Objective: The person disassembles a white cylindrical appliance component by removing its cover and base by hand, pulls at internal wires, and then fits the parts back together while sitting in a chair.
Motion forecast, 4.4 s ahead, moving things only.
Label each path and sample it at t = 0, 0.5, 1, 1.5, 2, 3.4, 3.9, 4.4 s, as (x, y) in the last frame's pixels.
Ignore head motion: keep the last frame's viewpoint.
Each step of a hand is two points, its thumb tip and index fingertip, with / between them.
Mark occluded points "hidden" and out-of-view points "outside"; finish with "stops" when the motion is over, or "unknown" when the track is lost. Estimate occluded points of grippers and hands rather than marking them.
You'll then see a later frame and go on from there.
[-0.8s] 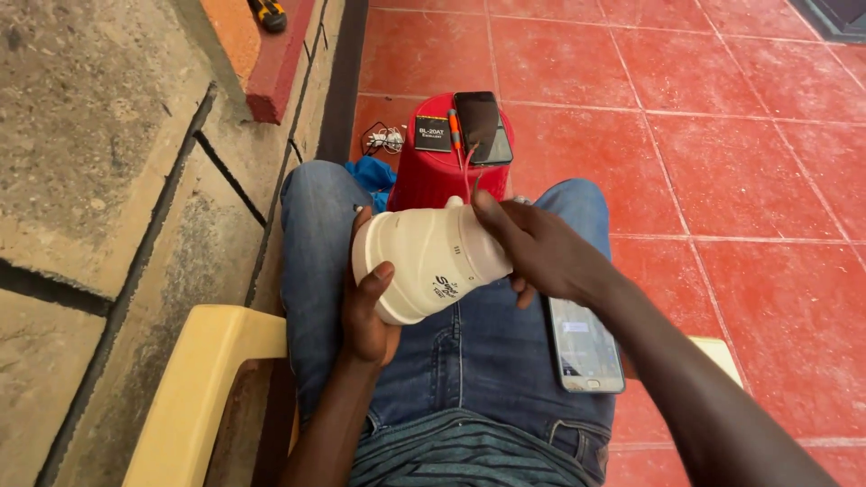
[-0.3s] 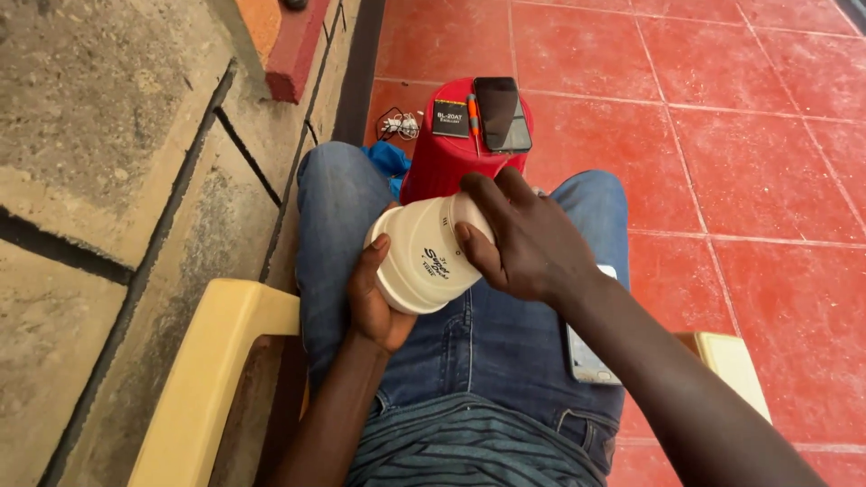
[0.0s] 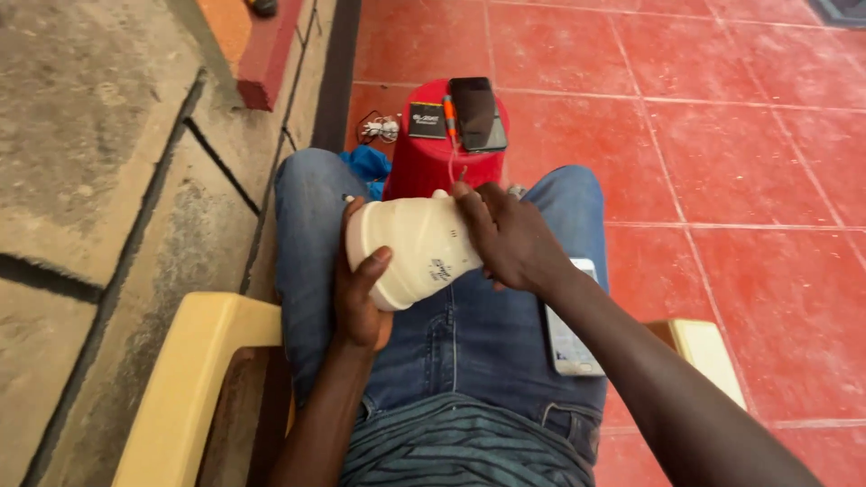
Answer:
left hand: (389, 249)/(360, 202) (373, 250)/(361, 205) (378, 253)/(357, 203) (390, 260)/(355, 204) (381, 256)/(354, 201) (382, 256)/(351, 205) (389, 253)/(356, 205) (369, 247)/(361, 205)
right hand: (459, 187)/(466, 224) (443, 238)/(461, 185) (465, 223)/(478, 204) (460, 204)/(471, 231) (456, 217)/(461, 193) (457, 211)/(454, 194) (455, 194)/(459, 204) (445, 223)/(454, 187)

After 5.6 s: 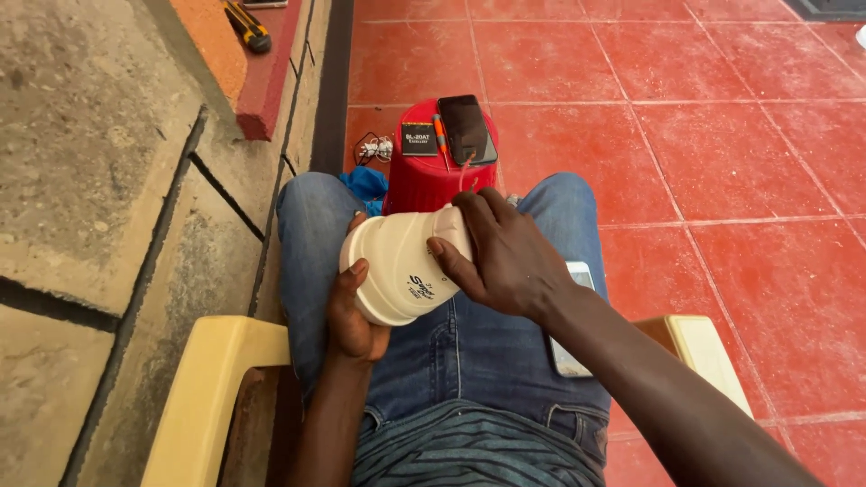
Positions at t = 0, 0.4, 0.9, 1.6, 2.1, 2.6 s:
left hand: (361, 261)/(358, 216) (356, 254)/(374, 223) (350, 258)/(355, 222) (362, 267)/(339, 216) (353, 266)/(336, 220) (322, 259)/(344, 214)
right hand: (434, 243)/(450, 208) (430, 255)/(439, 210) (426, 243)/(429, 197) (434, 269)/(439, 200) (420, 236)/(432, 207) (440, 248)/(431, 189)

